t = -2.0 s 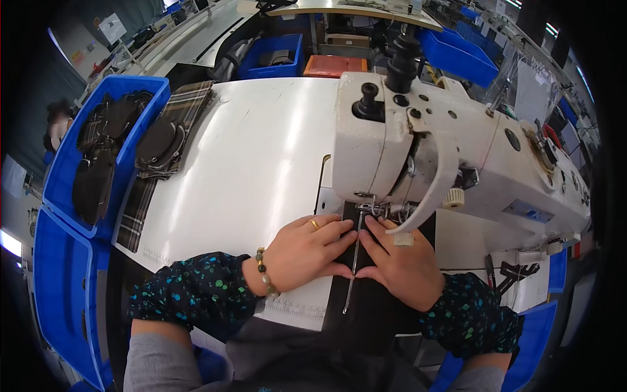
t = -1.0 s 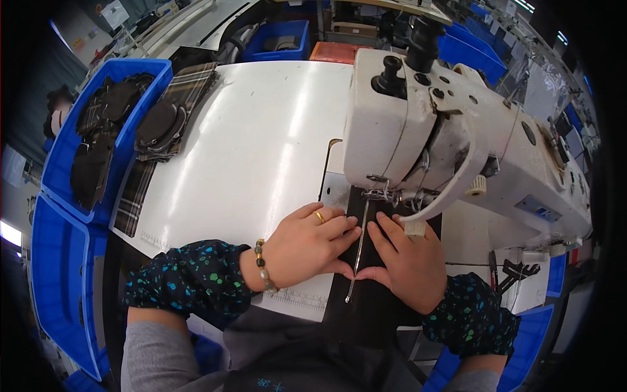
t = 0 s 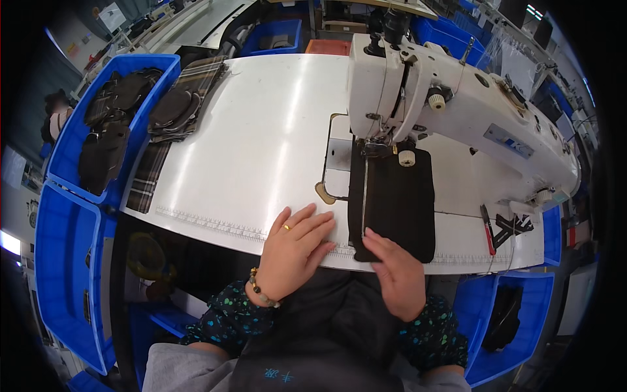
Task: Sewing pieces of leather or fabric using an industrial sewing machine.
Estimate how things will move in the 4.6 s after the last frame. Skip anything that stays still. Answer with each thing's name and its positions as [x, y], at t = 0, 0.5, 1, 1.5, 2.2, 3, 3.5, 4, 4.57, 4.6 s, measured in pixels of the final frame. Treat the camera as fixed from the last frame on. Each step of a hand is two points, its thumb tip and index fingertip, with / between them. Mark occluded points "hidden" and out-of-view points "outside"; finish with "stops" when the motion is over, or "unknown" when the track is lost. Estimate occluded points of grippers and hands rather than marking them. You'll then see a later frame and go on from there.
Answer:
black zippered fabric panel: [392, 204] [393, 196] [388, 203] [397, 198] [398, 197] [388, 205] [388, 202] [390, 202] [388, 191] [387, 188]
left hand: [330, 244]/[334, 220] [347, 238]/[358, 228] [344, 251]/[349, 241] [351, 257]/[350, 250] [354, 261]/[350, 250] [332, 262]/[332, 255] [318, 265]/[333, 252] [344, 244]/[356, 206] stops
right hand: [370, 265]/[366, 238] [393, 243]/[378, 230] [464, 211]/[452, 196] [415, 255]/[407, 238] [404, 222]/[405, 192] [412, 283]/[418, 279] [360, 270]/[351, 246] [359, 272]/[355, 251] [362, 260]/[369, 207] [362, 257]/[370, 205]

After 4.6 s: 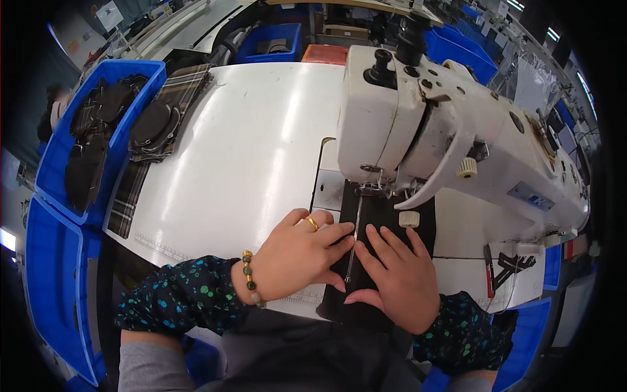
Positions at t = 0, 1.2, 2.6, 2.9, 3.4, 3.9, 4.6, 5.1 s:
black zippered fabric panel: [384, 227] [384, 214] [376, 211] [371, 215] [379, 218] [379, 217] [369, 220] [370, 210]
left hand: [333, 287]/[347, 242] [339, 273]/[350, 240] [351, 236]/[355, 212] [351, 235]/[355, 212] [349, 234]/[357, 209] [349, 234]/[357, 206] [346, 248]/[352, 216] [346, 232]/[348, 214]
right hand: [351, 301]/[362, 247] [352, 288]/[363, 243] [365, 247]/[373, 207] [363, 246]/[371, 205] [385, 226]/[380, 213] [395, 210]/[382, 213] [367, 241]/[369, 212] [373, 238]/[371, 213]

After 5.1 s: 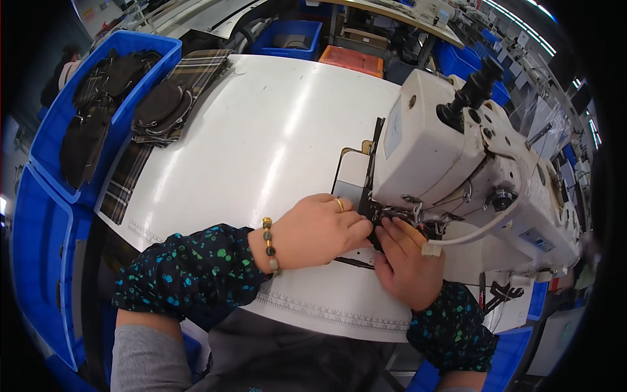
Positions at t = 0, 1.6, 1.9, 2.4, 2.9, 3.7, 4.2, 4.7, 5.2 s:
black zippered fabric panel: [380, 227] [384, 225] [385, 222] [387, 223] [396, 231] [393, 234] [395, 235] [400, 229] [401, 228]
left hand: [354, 247]/[358, 228] [349, 242]/[367, 226] [350, 238]/[368, 222] [354, 241]/[369, 222] [357, 244]/[371, 221] [353, 242]/[365, 220] stops

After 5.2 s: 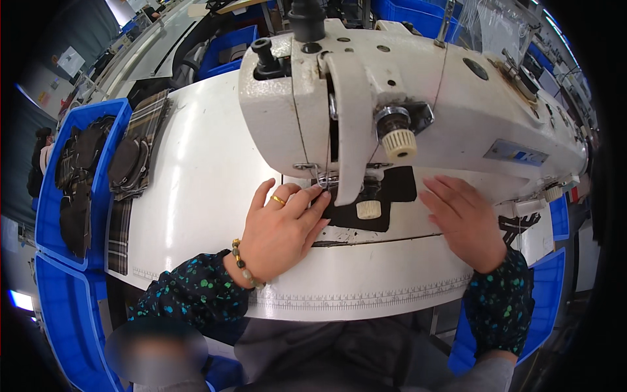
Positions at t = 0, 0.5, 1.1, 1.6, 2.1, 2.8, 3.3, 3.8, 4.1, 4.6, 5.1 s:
black zippered fabric panel: [368, 194] [374, 213] [369, 226] [366, 227] [369, 224] [367, 222] [364, 223] [366, 223] [366, 222] [374, 227] [375, 227]
left hand: [320, 223]/[324, 199] [344, 295]/[337, 266] [333, 255]/[323, 228] [331, 243]/[325, 207] [329, 240]/[324, 203] [329, 235]/[327, 200] [327, 237]/[329, 203] [328, 237]/[329, 202] [327, 237]/[329, 203] [327, 237]/[328, 204] [320, 234]/[321, 204]
right hand: [447, 216]/[442, 199] [349, 280]/[348, 272] [364, 236]/[354, 207] [361, 237]/[355, 208] [356, 230]/[359, 217] [356, 230]/[357, 209] [354, 230]/[356, 205] [354, 228]/[358, 207] [352, 224]/[358, 205] [392, 169]/[385, 161] [382, 196]/[399, 196]

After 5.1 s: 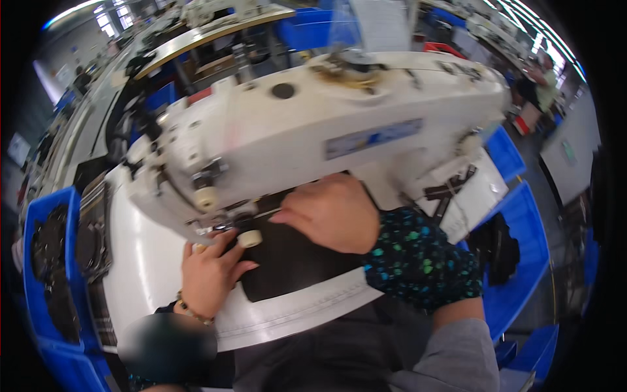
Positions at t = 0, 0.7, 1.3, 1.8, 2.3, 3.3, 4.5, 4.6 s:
black zippered fabric panel: [299, 245] [293, 225] [296, 304] [292, 324] [289, 316] [281, 331] [518, 253] [519, 255]
red thread snips: [415, 210] [415, 210] [415, 210] [415, 210] [410, 192] [274, 246] [417, 212] [417, 212]
sewing machine handwheel: [500, 93] [492, 94] [485, 83] [489, 83] [495, 93] stops
left hand: [252, 266]/[244, 241] [247, 259]/[235, 232] [247, 326]/[237, 303] [240, 345]/[234, 327] [247, 335]/[239, 322] [239, 311]/[230, 310] [203, 303]/[209, 296] [204, 303]/[208, 297]
right hand: [280, 221]/[298, 215] [494, 104]/[492, 100] [479, 68]/[477, 65] [486, 80]/[490, 74] [421, 208]/[418, 193] [290, 254]/[282, 244] [536, 252]/[540, 248] [527, 254]/[532, 251]

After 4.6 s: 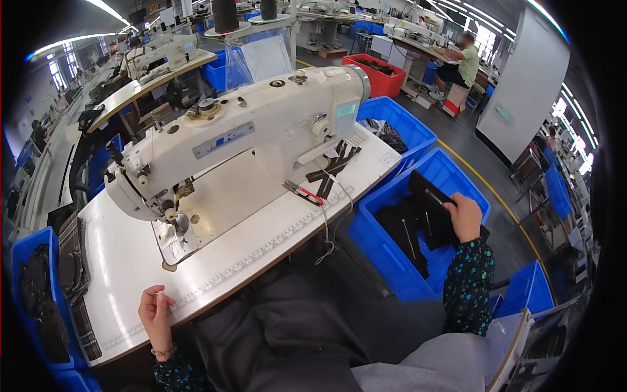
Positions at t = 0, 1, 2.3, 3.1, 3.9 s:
plaid fabric piece: hidden hidden [159, 303] [199, 266] [201, 265]
dark zipper strip: hidden [355, 160] [246, 288] [216, 270] [211, 276]
left hand: [159, 292]/[163, 289] [176, 292]/[178, 291] [152, 312]/[150, 298] [179, 258]/[162, 243] [189, 268]/[183, 254]
right hand: [446, 204]/[452, 200] [356, 163]/[349, 151] [233, 273]/[214, 265] [214, 253]/[200, 247] [210, 264]/[196, 249]

